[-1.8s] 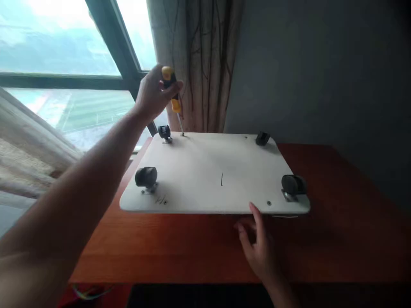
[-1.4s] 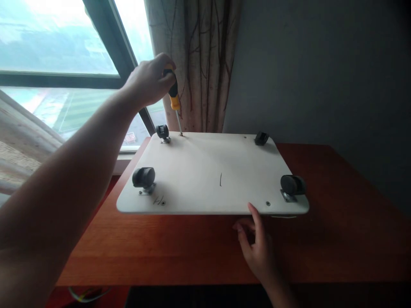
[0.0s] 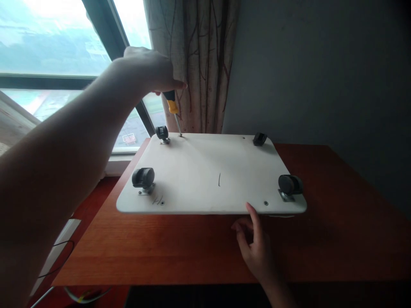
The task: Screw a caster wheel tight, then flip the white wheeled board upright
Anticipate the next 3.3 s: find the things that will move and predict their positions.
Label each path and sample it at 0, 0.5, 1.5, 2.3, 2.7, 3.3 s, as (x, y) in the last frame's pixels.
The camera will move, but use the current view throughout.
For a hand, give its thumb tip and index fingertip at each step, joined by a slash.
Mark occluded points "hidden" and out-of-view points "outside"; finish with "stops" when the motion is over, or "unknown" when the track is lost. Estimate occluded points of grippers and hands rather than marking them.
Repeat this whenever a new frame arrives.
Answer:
left hand: (186, 90)/(163, 91) (180, 88)/(159, 91) (188, 88)/(168, 85) (178, 92)/(174, 85) (179, 91)/(179, 83) (183, 87)/(160, 83)

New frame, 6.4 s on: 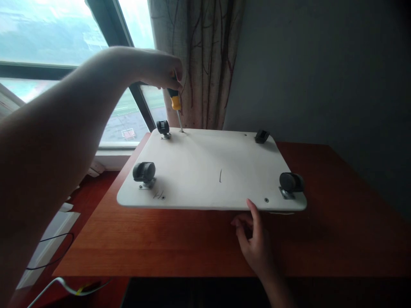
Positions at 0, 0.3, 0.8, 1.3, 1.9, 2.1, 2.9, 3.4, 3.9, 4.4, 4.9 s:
yellow and black screwdriver: (175, 99) (173, 99) (175, 100) (174, 100) (176, 102) (173, 100) (174, 101) (177, 101) (178, 102) (234, 182) (298, 279)
left hand: (180, 91)/(177, 84) (185, 88)/(168, 85) (181, 90)/(172, 83) (180, 89)/(170, 85) (177, 92)/(181, 87) (183, 86)/(168, 86) (177, 88)/(167, 89) (181, 90)/(179, 88) (185, 86)/(180, 83) (203, 155)/(206, 150) (252, 266)/(255, 246)
right hand: (240, 225)/(246, 200) (239, 225)/(246, 200) (240, 224)/(246, 200) (239, 224)/(246, 200) (239, 224)/(246, 200) (239, 224)/(246, 200) (239, 224)/(246, 200) (239, 224)/(247, 200) (239, 224)/(246, 199) (242, 235)/(245, 211) (272, 246)/(262, 230)

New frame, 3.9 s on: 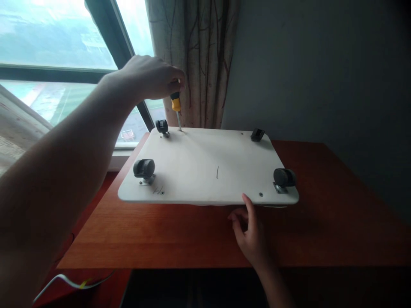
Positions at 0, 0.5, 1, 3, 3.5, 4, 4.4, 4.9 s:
yellow and black screwdriver: (176, 102) (224, 171) (280, 254) (291, 233) stops
white board with caster wheels: (209, 163) (209, 163) (209, 163) (210, 163) (204, 149) (198, 169) (200, 175) (199, 174)
left hand: (182, 86)/(177, 84) (197, 149)/(201, 145) (246, 255)/(249, 237) unknown
right hand: (235, 218)/(242, 195) (237, 228)/(240, 205) (266, 237)/(257, 223) (273, 157)/(271, 163) (284, 154)/(286, 157) (295, 175)/(282, 165) (283, 181)/(270, 171) (278, 180)/(265, 170)

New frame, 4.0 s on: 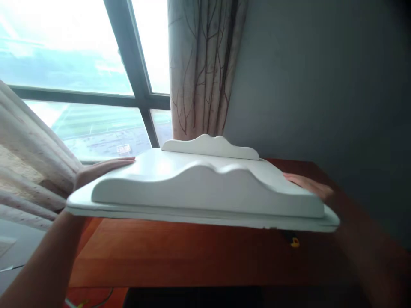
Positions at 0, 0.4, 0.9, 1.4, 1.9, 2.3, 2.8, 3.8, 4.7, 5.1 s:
yellow and black screwdriver: (292, 238) (292, 238) (292, 238) (292, 238) (292, 238) (292, 238) (291, 208) (289, 181) (219, 185) (221, 185)
left hand: (123, 176)/(130, 165) (134, 189)/(141, 175) (136, 192)/(143, 178) (138, 191)/(145, 178) (136, 187)/(143, 176) (133, 198)/(140, 191) (149, 224)/(149, 210) stops
right hand: (291, 190)/(279, 182) (282, 196)/(269, 186) (277, 195)/(265, 185) (274, 194)/(263, 185) (274, 192)/(262, 183) (278, 201)/(271, 194) (281, 218)/(273, 207) (289, 186)/(288, 178) (223, 188)/(215, 180) (234, 192)/(227, 179)

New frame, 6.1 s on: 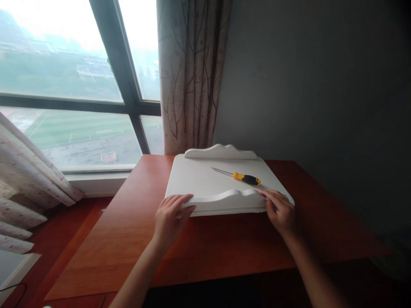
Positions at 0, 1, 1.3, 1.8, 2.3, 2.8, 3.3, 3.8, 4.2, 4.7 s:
white board with caster wheels: (226, 179) (264, 171) (265, 170) (269, 171) stops
left hand: (192, 207)/(192, 198) (248, 192)/(245, 184) (244, 193)/(246, 184) (249, 192)/(251, 183) (248, 190)/(250, 180) (208, 189)/(206, 200) (207, 192)/(202, 202) stops
right hand: (269, 199)/(258, 193) (309, 187)/(302, 183) (309, 187)/(302, 184) (314, 188)/(307, 184) (302, 185)/(305, 175) (215, 183)/(213, 197) (208, 190)/(210, 203) stops

